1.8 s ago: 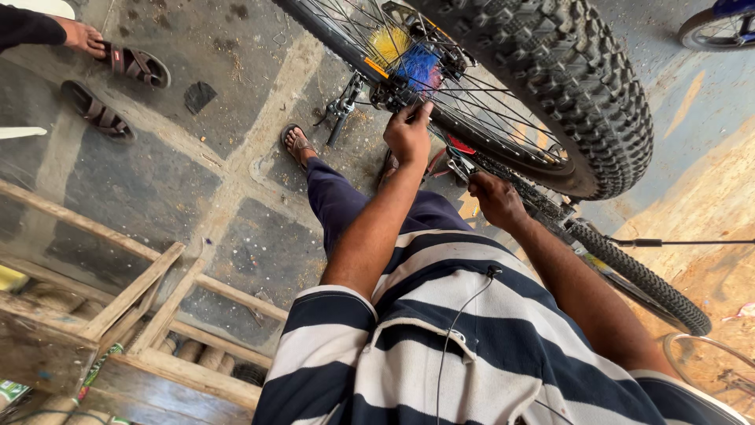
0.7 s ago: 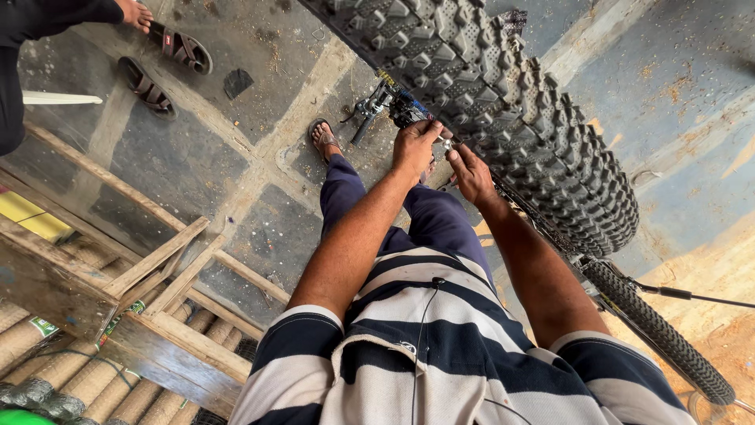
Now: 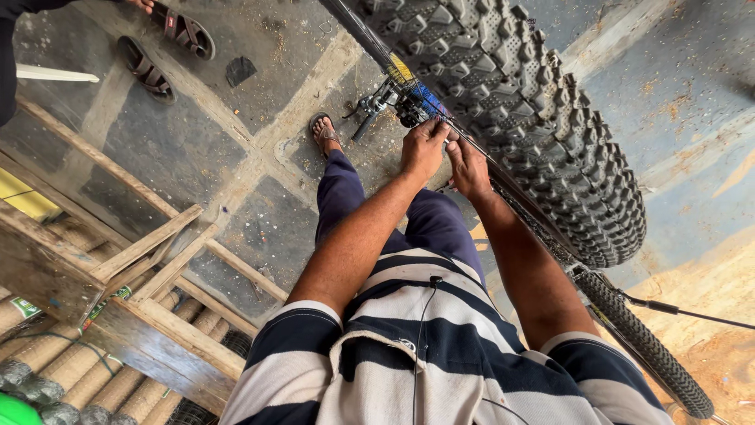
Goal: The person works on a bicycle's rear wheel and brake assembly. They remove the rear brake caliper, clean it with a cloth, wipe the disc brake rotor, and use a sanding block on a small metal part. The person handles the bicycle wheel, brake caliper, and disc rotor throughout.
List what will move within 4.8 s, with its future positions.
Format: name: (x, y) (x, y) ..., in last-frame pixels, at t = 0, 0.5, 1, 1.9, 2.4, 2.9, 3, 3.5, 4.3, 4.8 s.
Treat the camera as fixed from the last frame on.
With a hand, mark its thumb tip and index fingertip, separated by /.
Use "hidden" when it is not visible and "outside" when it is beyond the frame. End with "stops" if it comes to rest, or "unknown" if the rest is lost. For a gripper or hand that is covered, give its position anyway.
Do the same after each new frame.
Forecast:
silver spanner: (451, 151) (449, 153) (454, 176) hidden hidden (484, 226) (487, 231) (490, 234) (492, 246) hidden
small metal Allen key: hidden hidden (441, 131) (437, 116) (439, 124) hidden hidden hidden (437, 126) (405, 139)
left hand: (454, 111)/(459, 123) (442, 116)/(449, 132) (446, 127)/(455, 135) (456, 118)/(452, 122) (450, 110)/(460, 126) (457, 118)/(448, 122) (447, 104)/(447, 125) (467, 139)/(441, 114) (437, 102)/(452, 123) (455, 182)/(470, 196)
right hand: (442, 132)/(442, 118) (442, 144)/(447, 161) (457, 165)/(450, 187) (497, 228)/(509, 239) (492, 232)/(502, 244) (486, 237)/(497, 247) (484, 238)/(494, 242) (483, 238)/(490, 240) (483, 241)/(488, 236) (419, 205)/(422, 198)

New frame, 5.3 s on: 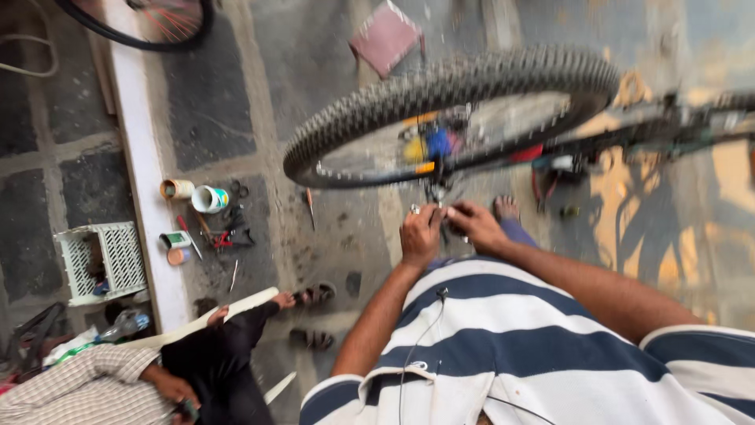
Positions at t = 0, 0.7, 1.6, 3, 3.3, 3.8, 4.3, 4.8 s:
small metal Allen key: (448, 203) (471, 141) (471, 140) (472, 144) (471, 142) (479, 138) (487, 134) (498, 168)
left hand: (447, 204)/(442, 205) (346, 281)/(345, 268) (293, 208)/(266, 193) (335, 156)/(298, 130) (339, 154)/(298, 126) (366, 281)/(345, 277) (314, 311)/(301, 311) (244, 282)/(232, 277)
right hand: (444, 207)/(437, 205) (464, 141)/(459, 145) (465, 138)/(462, 146) (469, 140)/(474, 139) (467, 142)/(481, 135) (481, 136)/(473, 143) (479, 136)/(496, 123) (488, 178)/(509, 174)

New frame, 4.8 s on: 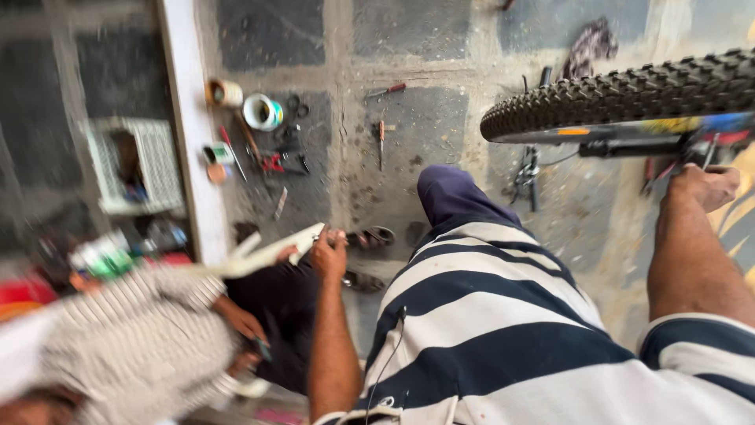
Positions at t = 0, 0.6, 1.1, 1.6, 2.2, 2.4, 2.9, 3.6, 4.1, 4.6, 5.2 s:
silver spanner: hidden hidden outside hidden hidden hidden hidden (570, 42) stops
small metal Allen key: (711, 151) (501, 171) (381, 183) hidden hidden hidden hidden hidden (635, 78) (692, 98) (691, 101)
left hand: (344, 228)/(327, 220) (275, 185)/(274, 179) outside outside outside outside (588, 51)/(585, 48) (578, 94)/(584, 86) (636, 69)/(639, 82) (685, 91)/(694, 92) (688, 91)/(701, 95)
right hand: (691, 161)/(724, 161) (456, 227)/(461, 224) (380, 179)/(386, 184) (436, 88)/(436, 98) (529, 11)/(522, 22) outside (521, 9)/(524, 5) (557, 79)/(571, 94) (632, 65)/(632, 70) (627, 80)/(626, 86) (599, 104)/(596, 110)

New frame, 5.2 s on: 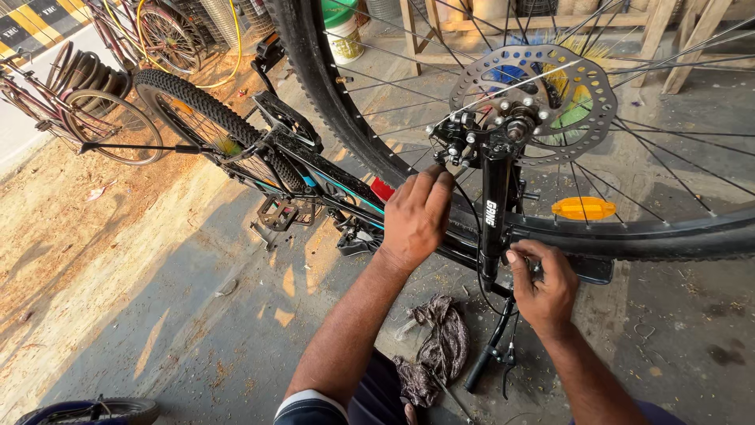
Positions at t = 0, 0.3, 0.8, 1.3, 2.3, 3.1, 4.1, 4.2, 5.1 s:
left hand: (445, 196)/(448, 172) (436, 195)/(452, 167) (456, 184)/(442, 171) (464, 183)/(471, 199) (434, 180)/(424, 176) (442, 177)/(434, 164) (435, 148)/(432, 130) (427, 153)/(431, 137) (446, 154)/(438, 133)
right hand: (511, 253)/(520, 245) (513, 254)/(525, 245) (501, 251)/(515, 240) (498, 229)/(505, 206) (491, 240)/(505, 219) (486, 241)/(500, 218) stops

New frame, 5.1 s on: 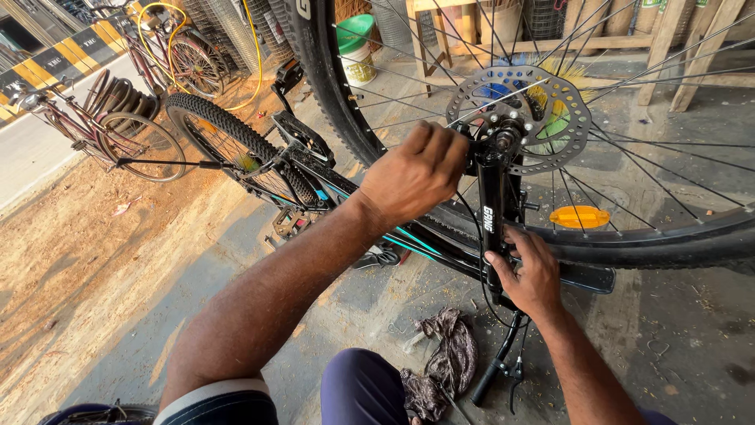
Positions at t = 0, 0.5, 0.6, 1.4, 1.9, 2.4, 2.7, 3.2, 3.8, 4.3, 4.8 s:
left hand: (448, 165)/(441, 146) (445, 161)/(440, 147) (445, 165)/(441, 151) (437, 174)/(452, 138) (448, 170)/(447, 143) (479, 170)/(457, 183) (501, 198)/(474, 177) (432, 123)/(426, 119) (486, 197)/(440, 154) (514, 228)/(468, 169) (512, 223)/(460, 149)
right hand: (488, 253)/(504, 226) (489, 255)/(505, 227) (488, 254)/(506, 227) (488, 253)/(505, 226) (485, 257)/(502, 227) (481, 260)/(505, 229) (493, 262)/(512, 231) (494, 259)/(517, 233) (495, 260)/(520, 236) (480, 263)/(505, 231) (481, 267)/(509, 228)

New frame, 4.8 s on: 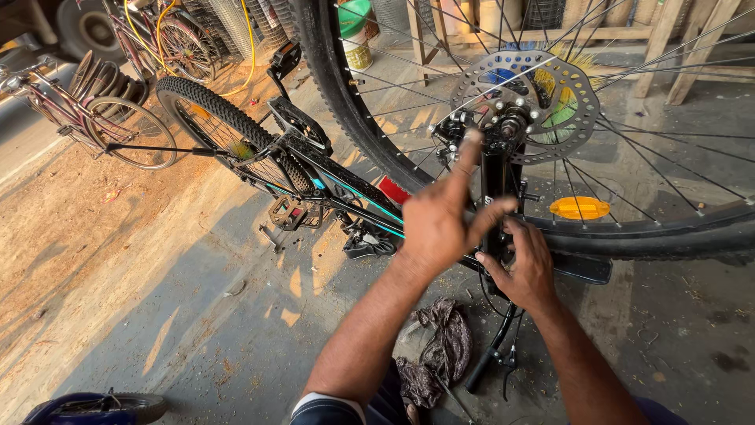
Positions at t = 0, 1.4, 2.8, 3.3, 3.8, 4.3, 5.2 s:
left hand: (511, 211)/(461, 137) (460, 220)/(465, 210) (498, 173)/(495, 166) (509, 161)/(494, 158) (500, 161)/(484, 163) (487, 162)/(470, 167) (474, 162)/(459, 169)
right hand: (477, 256)/(506, 218) (500, 142)/(505, 139) (499, 142)/(508, 137) (495, 142)/(499, 140) (507, 195)/(504, 191) (518, 304)/(523, 297) (507, 312)/(510, 305)

